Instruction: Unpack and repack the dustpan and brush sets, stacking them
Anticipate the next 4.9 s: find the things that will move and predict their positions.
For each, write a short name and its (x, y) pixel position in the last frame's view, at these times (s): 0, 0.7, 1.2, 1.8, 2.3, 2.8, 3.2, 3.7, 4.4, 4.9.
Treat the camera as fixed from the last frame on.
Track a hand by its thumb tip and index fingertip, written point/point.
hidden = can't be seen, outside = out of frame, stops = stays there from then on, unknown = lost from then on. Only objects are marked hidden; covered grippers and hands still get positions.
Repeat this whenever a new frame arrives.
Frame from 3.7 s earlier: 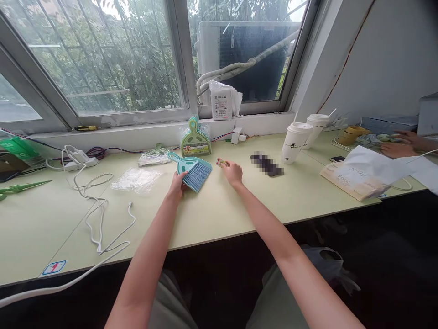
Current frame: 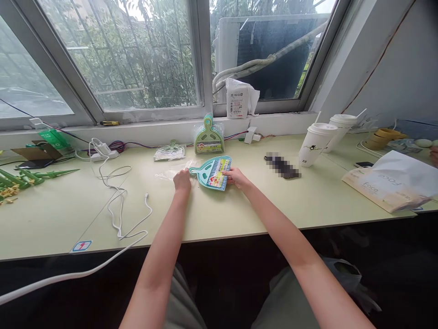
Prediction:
teal dustpan and brush set: (213, 173) (212, 170) (211, 162) (222, 151) (226, 151) (214, 157) (214, 158) (218, 157) (221, 155) (205, 165)
colorful label card of teal set: (220, 175) (220, 172) (218, 168) (227, 160) (231, 159) (220, 163) (220, 164) (224, 162) (227, 161) (215, 171)
clear plastic bag of teal set: (175, 174) (187, 156) (200, 143) (215, 143) (220, 143) (211, 145) (210, 146) (212, 148) (217, 148) (201, 158)
left hand: (184, 179)/(189, 174) (192, 169)/(197, 164) (203, 166)/(204, 159) (213, 163)/(219, 163) (216, 165)/(219, 163) (210, 163)/(206, 163) (209, 167)/(209, 166) (213, 171)/(216, 170) (209, 170)/(216, 163) (208, 167)/(210, 158)
right hand: (221, 172)/(221, 171) (222, 171)/(221, 170) (219, 165)/(220, 164) (227, 160)/(229, 161) (230, 160)/(231, 160) (219, 164)/(222, 164) (218, 166)/(220, 165) (222, 163)/(224, 164) (225, 161)/(226, 161) (213, 170)/(214, 168)

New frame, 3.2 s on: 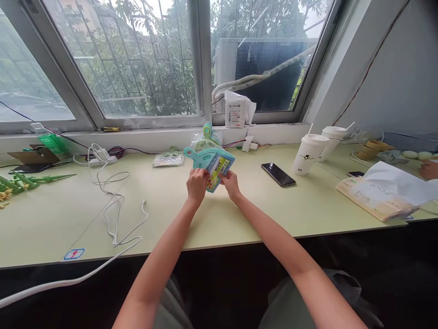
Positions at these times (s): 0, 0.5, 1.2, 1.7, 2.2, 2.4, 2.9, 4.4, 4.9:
teal dustpan and brush set: (212, 165) (216, 164) (219, 163) (203, 172) (201, 173) (202, 173) (216, 162) (219, 161) (204, 163)
colorful label card of teal set: (218, 172) (222, 170) (225, 169) (213, 178) (212, 179) (212, 179) (224, 169) (225, 170) (208, 170)
clear plastic bag of teal set: (209, 154) (211, 156) (215, 156) (199, 165) (198, 167) (198, 167) (212, 155) (217, 159) (204, 161)
left hand: (207, 174)/(207, 173) (211, 178)/(214, 177) (208, 177)/(215, 170) (206, 174)/(209, 166) (208, 175)/(209, 163) (208, 175)/(210, 163) (215, 177)/(217, 166) (214, 173)/(211, 169) (198, 172)/(195, 167)
right hand: (216, 173)/(218, 172) (220, 171)/(222, 171) (223, 169)/(224, 168) (211, 177)/(212, 175) (209, 179)/(212, 177) (210, 179)/(212, 177) (223, 168)/(224, 168) (224, 169)/(226, 168) (229, 176)/(222, 168)

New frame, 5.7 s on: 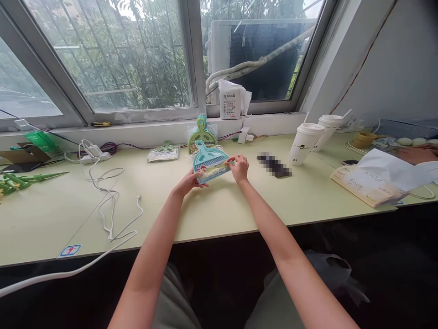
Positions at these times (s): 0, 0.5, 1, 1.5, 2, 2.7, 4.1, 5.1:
teal dustpan and brush set: (209, 161) (213, 155) (208, 155) (202, 152) (201, 140) (202, 138) (202, 135) (202, 135)
colorful label card of teal set: (213, 171) (215, 167) (209, 167) (204, 163) (202, 151) stops
clear plastic bag of teal set: (209, 160) (213, 155) (208, 154) (203, 150) (201, 139) (202, 138) (202, 134) (202, 134)
light green dustpan: (164, 153) (164, 153) (164, 153) (164, 153) (164, 153) (164, 153) (178, 182) (207, 161)
green brush with grey bristles: (164, 152) (164, 152) (164, 152) (164, 152) (164, 152) (164, 152) (177, 180) (206, 159)
colorful label card of green set: (163, 157) (163, 157) (163, 157) (163, 157) (163, 157) (163, 157) (180, 191) (211, 174)
clear plastic bag of green set: (164, 154) (164, 154) (164, 154) (164, 154) (164, 154) (164, 154) (178, 182) (206, 160)
left hand: (205, 173)/(204, 168) (204, 170)/(203, 167) (194, 170)/(193, 170) (191, 164)/(191, 164) (190, 151)/(186, 148) (191, 150)/(186, 149) (171, 186)/(167, 178) (202, 164)/(202, 164)
right hand: (226, 160)/(228, 160) (226, 161)/(230, 159) (222, 163)/(226, 164) (219, 159)/(220, 159) (215, 149)/(216, 146) (214, 147)/(218, 144) (221, 150)/(224, 143) (218, 166)/(218, 165)

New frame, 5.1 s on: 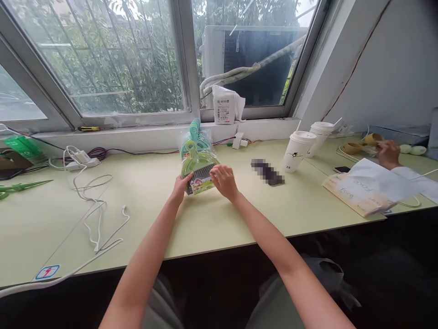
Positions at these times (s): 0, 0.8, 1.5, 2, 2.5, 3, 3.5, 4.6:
light green dustpan: (199, 170) (201, 169) (202, 176) (213, 174) (200, 179) (199, 182) (214, 187) (194, 190)
green brush with grey bristles: (198, 168) (200, 167) (200, 175) (211, 171) (198, 178) (197, 179) (207, 182) (234, 189)
colorful label card of green set: (203, 184) (209, 176) (210, 181) (219, 177) (211, 179) (252, 172) stops
clear plastic bag of green set: (198, 169) (198, 169) (192, 178) (168, 178) (140, 179) stops
left hand: (194, 173)/(194, 172) (195, 174)/(197, 171) (174, 169)/(182, 171) unknown
right hand: (210, 175)/(211, 174) (216, 172)/(224, 170) (214, 175)/(217, 171) (223, 172)/(226, 169) (214, 177)/(218, 178) (223, 168)/(217, 175) (212, 174)/(214, 177) (228, 180)/(233, 178)

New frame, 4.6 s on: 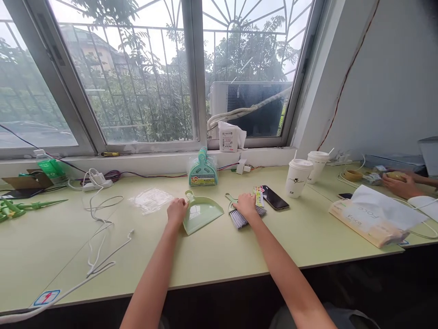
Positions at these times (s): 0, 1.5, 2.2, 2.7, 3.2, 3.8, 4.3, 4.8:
light green dustpan: (201, 213) (227, 209) (210, 200) (197, 196) (200, 198) (213, 200) (213, 199) (208, 194)
green brush with grey bristles: (241, 213) (226, 206) (210, 198) (196, 194) (199, 196) (211, 198) (212, 197) (207, 193)
colorful label card of green set: (259, 196) (259, 196) (260, 197) (228, 215) (230, 215) (216, 207) (217, 207) (214, 201)
left hand: (187, 202)/(185, 208) (204, 211)/(212, 212) (207, 204)/(203, 198) (193, 198)/(190, 193) (195, 198)/(192, 194) (210, 200)/(209, 196) (211, 206)/(209, 194) (207, 200)/(205, 191)
right hand: (234, 203)/(239, 202) (219, 210)/(218, 208) (242, 191)/(244, 188) (232, 204)/(226, 204) (232, 206)/(232, 202) (221, 199)/(226, 199) (224, 198)/(228, 196) (215, 200)/(215, 198)

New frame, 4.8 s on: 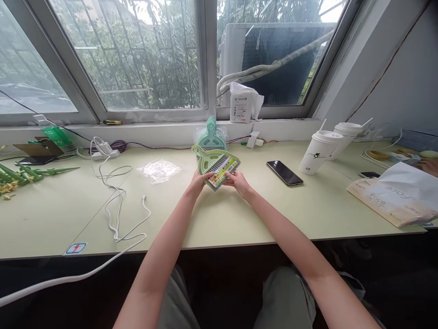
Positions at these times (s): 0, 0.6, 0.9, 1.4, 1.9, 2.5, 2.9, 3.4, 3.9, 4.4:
light green dustpan: (217, 166) (221, 165) (221, 167) (225, 175) (226, 177) (221, 171) (220, 161) (226, 151) (223, 157) (224, 159)
green brush with grey bristles: (216, 164) (219, 163) (219, 165) (223, 174) (223, 175) (218, 168) (219, 159) (224, 150) (221, 155) (223, 157)
colorful label card of green set: (223, 173) (227, 169) (227, 170) (232, 176) (231, 177) (226, 174) (226, 167) (232, 162) (229, 166) (230, 168)
clear plastic bag of green set: (159, 171) (175, 168) (180, 173) (187, 173) (180, 176) (201, 157) (199, 150) (216, 147) (220, 151) (223, 156)
left hand: (216, 172)/(213, 163) (192, 176)/(192, 176) (201, 179)/(201, 175) (198, 179)/(201, 176) (192, 174)/(192, 176) (208, 168)/(212, 166) (197, 156)/(197, 153) (221, 167)/(224, 162) (220, 170)/(218, 165) (221, 174)/(218, 166)
right hand: (224, 172)/(224, 171) (229, 171)/(229, 169) (229, 171)/(228, 169) (234, 175)/(231, 173) (234, 177)/(231, 175) (228, 174)/(228, 171) (228, 168)/(228, 168) (232, 163)/(234, 162) (228, 166)/(229, 166) (228, 170)/(229, 172)

